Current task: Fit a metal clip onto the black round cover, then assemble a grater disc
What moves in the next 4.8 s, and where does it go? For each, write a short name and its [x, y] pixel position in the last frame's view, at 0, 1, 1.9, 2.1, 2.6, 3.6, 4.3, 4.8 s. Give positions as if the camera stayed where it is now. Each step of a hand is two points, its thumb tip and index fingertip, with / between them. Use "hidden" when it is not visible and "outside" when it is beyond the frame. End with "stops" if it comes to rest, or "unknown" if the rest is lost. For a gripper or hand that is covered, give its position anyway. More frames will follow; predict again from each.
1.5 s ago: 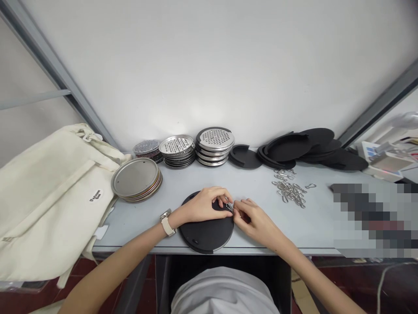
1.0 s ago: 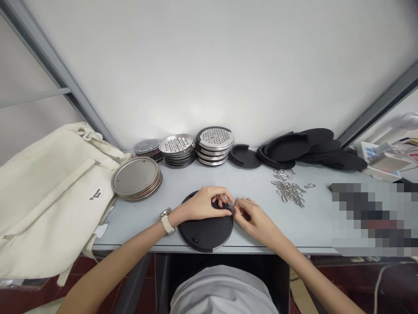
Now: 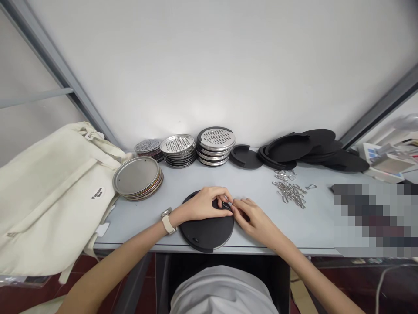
left hand: [232, 214]/[232, 204] [230, 215]/[232, 204] [230, 214]/[233, 205] [229, 214]/[234, 206] [230, 214]/[233, 206] [230, 199]/[229, 201] [228, 213]/[226, 198] [227, 215]/[225, 203]

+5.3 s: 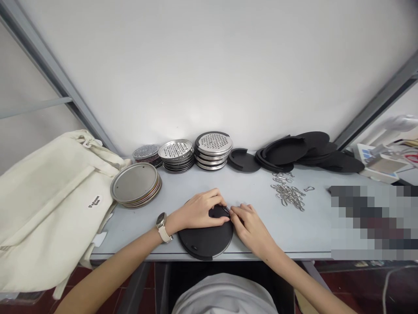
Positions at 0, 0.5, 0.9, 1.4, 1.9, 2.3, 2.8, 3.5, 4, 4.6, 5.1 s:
right hand: [232, 212]/[234, 226] [233, 213]/[238, 227] [233, 213]/[242, 229] [233, 213]/[243, 226] [230, 212]/[237, 226] [231, 212]/[241, 225] [231, 212]/[239, 226] [233, 215]/[240, 228] [235, 214]/[240, 226] [231, 211]/[234, 224] [232, 213]/[239, 225]

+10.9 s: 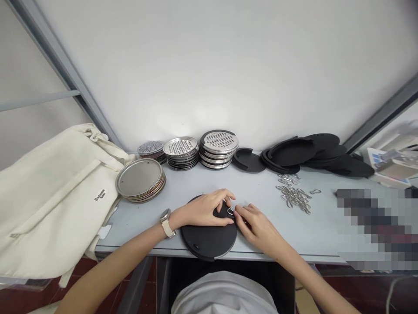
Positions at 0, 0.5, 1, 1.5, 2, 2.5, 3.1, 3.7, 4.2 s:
left hand: [231, 224]/[236, 202] [232, 224]/[239, 208] [233, 224]/[239, 209] [232, 225]/[238, 209] [234, 224]/[238, 213] stops

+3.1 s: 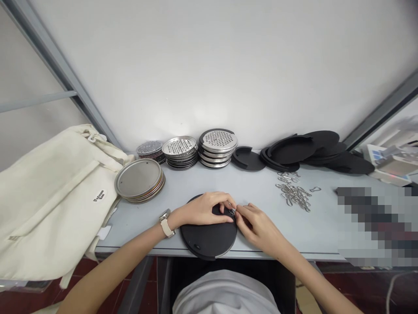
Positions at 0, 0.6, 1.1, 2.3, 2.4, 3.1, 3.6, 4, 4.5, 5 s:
left hand: [233, 222]/[237, 212] [234, 222]/[236, 213] [233, 222]/[237, 212] [228, 206]/[230, 209] [229, 208]/[232, 208] [235, 224]/[235, 207] stops

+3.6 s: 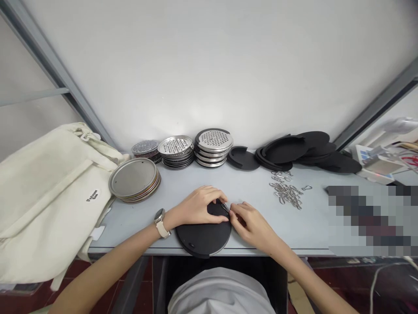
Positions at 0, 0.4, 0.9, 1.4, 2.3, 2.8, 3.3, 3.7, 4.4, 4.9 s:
left hand: [226, 219]/[226, 206] [227, 221]/[227, 206] [228, 220]/[230, 210] [228, 221]/[232, 214] [227, 221]/[229, 203] [228, 221]/[229, 209] [227, 220]/[231, 210] [228, 221]/[230, 207] [227, 219]/[229, 208] [227, 220]/[231, 211]

